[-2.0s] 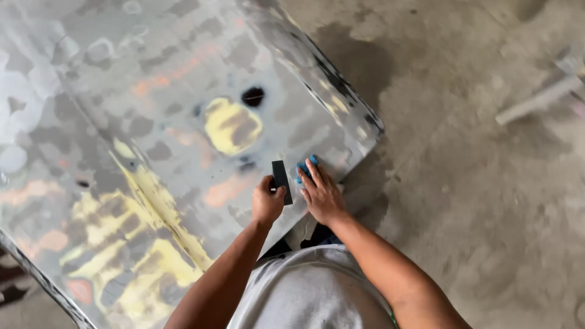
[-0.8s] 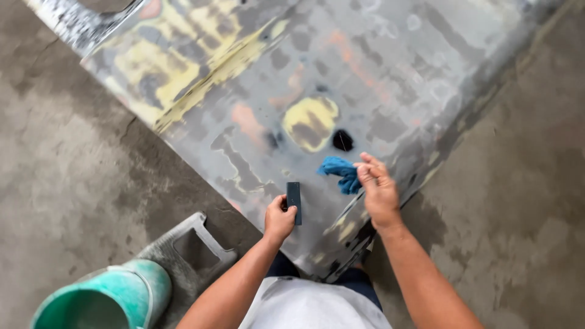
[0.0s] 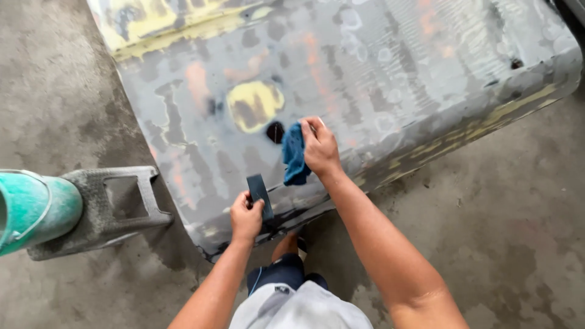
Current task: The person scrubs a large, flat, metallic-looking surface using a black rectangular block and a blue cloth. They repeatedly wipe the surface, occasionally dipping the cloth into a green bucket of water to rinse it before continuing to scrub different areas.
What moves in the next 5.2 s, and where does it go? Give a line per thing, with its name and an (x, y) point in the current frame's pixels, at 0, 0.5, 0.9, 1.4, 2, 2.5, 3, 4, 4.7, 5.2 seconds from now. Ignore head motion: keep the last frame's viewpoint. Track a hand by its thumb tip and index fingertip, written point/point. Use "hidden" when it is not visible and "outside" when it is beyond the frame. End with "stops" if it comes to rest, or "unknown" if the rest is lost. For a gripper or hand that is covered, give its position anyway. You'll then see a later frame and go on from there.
black sanding block: (260, 196) (294, 138) (292, 125) (356, 73) (385, 57) (354, 19) outside (275, 24) (373, 44) (391, 41)
blue cloth: (295, 154) (363, 92) (333, 103) (433, 32) (415, 8) stops
left hand: (262, 200)/(259, 192) (298, 142)/(292, 134) (296, 129)/(281, 119) (367, 85)/(356, 70) (375, 68)/(376, 53) (355, 30)/(355, 18) (326, 4)/outside (286, 32)/(275, 25) (373, 54)/(374, 41) (375, 49)/(377, 37)
right hand: (304, 120)/(300, 123) (383, 89)/(404, 68) (324, 130)/(311, 106) (408, 46)/(420, 18) (395, 24)/outside stops

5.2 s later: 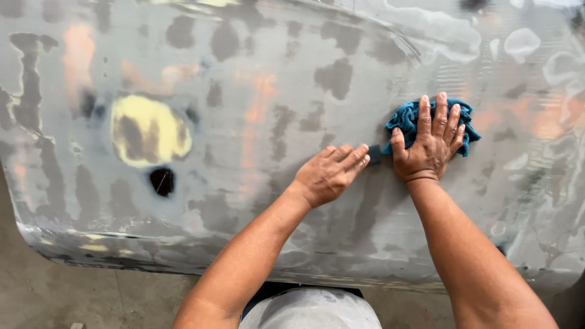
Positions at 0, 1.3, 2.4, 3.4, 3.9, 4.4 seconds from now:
black sanding block: (362, 158) (280, 121) (290, 118) (331, 76) (449, 84) (509, 109)
blue cloth: (431, 127) (433, 127) (434, 127) (542, 136) stops
left hand: (338, 153)/(351, 138) (266, 124)/(278, 109) (282, 120)/(278, 100) (339, 92)/(333, 70) (443, 107)/(454, 85) (480, 111)/(498, 89)
right hand: (395, 130)/(424, 97) (396, 130)/(426, 98) (396, 131)/(426, 98) (494, 133)/(535, 108) (510, 130)/(553, 109) (509, 129)/(553, 109)

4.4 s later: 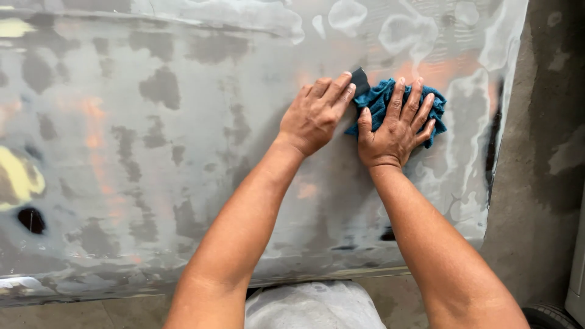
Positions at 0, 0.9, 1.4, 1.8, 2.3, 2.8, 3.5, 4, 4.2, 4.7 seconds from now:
black sanding block: (350, 89) (303, 131) (232, 118) (271, 125) (246, 111) (244, 141) (322, 207) (288, 191) (318, 217) (323, 247)
blue cloth: (399, 111) (398, 117) (410, 148) stops
left hand: (324, 95)/(333, 69) (287, 150)/(300, 130) (241, 138)/(238, 113) (267, 148)/(270, 123) (255, 130)/(245, 108) (248, 162)/(242, 138) (306, 217)/(322, 200) (277, 209)/(283, 185) (307, 230)/(314, 211) (303, 248)/(313, 231)
right hand: (364, 108)/(403, 79) (369, 121)/(385, 93) (377, 145)/(410, 121) stops

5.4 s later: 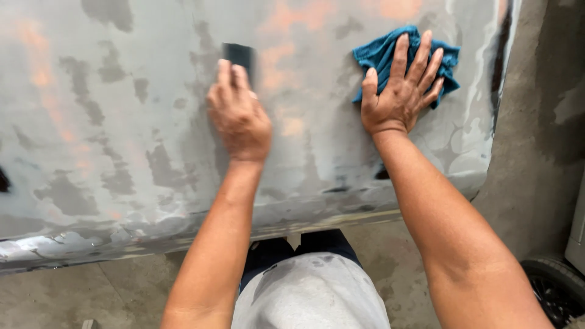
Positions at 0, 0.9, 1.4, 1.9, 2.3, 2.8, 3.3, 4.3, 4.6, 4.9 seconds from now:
black sanding block: (238, 68) (301, 3) (414, 13) outside outside (297, 41) (285, 53) (463, 66) outside outside
blue cloth: (406, 66) (459, 45) (461, 46) (466, 47) (465, 45) (472, 5) outside (483, 89) (482, 90) (479, 93)
left hand: (264, 102)/(258, 71) (301, 40)/outside (370, 27)/outside (416, 26)/outside outside (314, 71)/(311, 40) (294, 78)/(286, 49) (436, 90)/(460, 68) (429, 2)/outside outside
right hand: (371, 70)/(405, 35) (415, 65)/(444, 23) (426, 62)/(454, 19) (426, 63)/(458, 20) (425, 63)/(459, 20) (422, 27)/outside (306, 10)/outside (453, 106)/(480, 64) (454, 107)/(483, 64) (449, 110)/(477, 69)

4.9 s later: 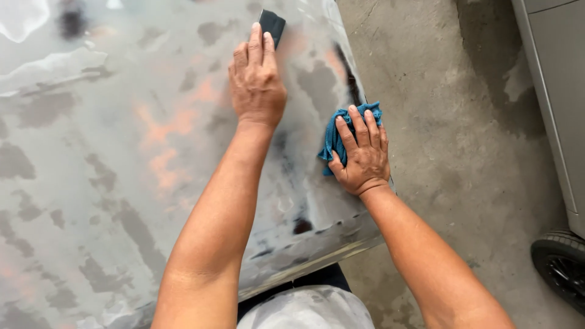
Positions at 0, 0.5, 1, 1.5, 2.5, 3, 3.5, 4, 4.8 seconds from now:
black sanding block: (267, 35) (346, 49) (360, 56) (240, 35) (189, 96) (211, 145) (267, 173) (245, 203) (327, 233)
blue cloth: (350, 136) (351, 133) (350, 133) (352, 133) (351, 132) (350, 131) (347, 136) (345, 179) (380, 203)
left hand: (275, 72)/(277, 38) (328, 75)/(338, 45) (337, 66)/(352, 41) (286, 87)/(291, 59) (205, 120)/(189, 96) (227, 164)/(210, 143) (276, 196)/(261, 173) (262, 217)/(246, 201) (318, 252)/(322, 233)
right hand: (332, 155)/(339, 117) (328, 151)/(336, 112) (331, 153)/(338, 114) (332, 155)/(338, 117) (331, 152)/(338, 114) (332, 151)/(340, 112) (327, 160)/(326, 123) (325, 201)/(321, 169) (372, 216)/(365, 197)

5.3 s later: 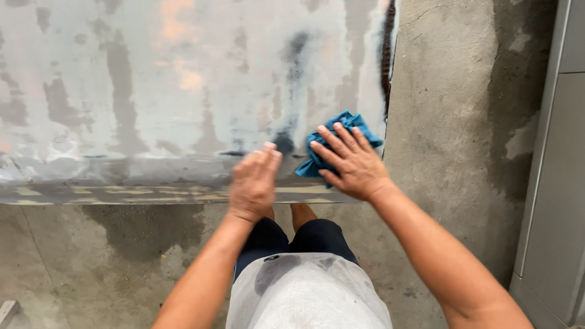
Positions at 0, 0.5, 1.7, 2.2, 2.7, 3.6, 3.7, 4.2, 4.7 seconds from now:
black sanding block: (278, 150) (245, 95) outside outside outside outside outside outside (215, 103)
blue cloth: (338, 146) (356, 72) (361, 24) (363, 25) (361, 29) (362, 26) (363, 24) (361, 23) (360, 35)
left hand: (268, 172)/(275, 150) (244, 116)/(245, 93) outside outside outside outside outside (245, 8)/outside (220, 118)/(211, 96)
right hand: (322, 171)/(318, 137) (329, 91)/(333, 52) (331, 53)/(342, 7) (331, 51)/(345, 7) (331, 52)/(344, 9) (331, 51)/(344, 9) (331, 51)/(344, 7) (332, 50)/(344, 7) (333, 59)/(345, 10)

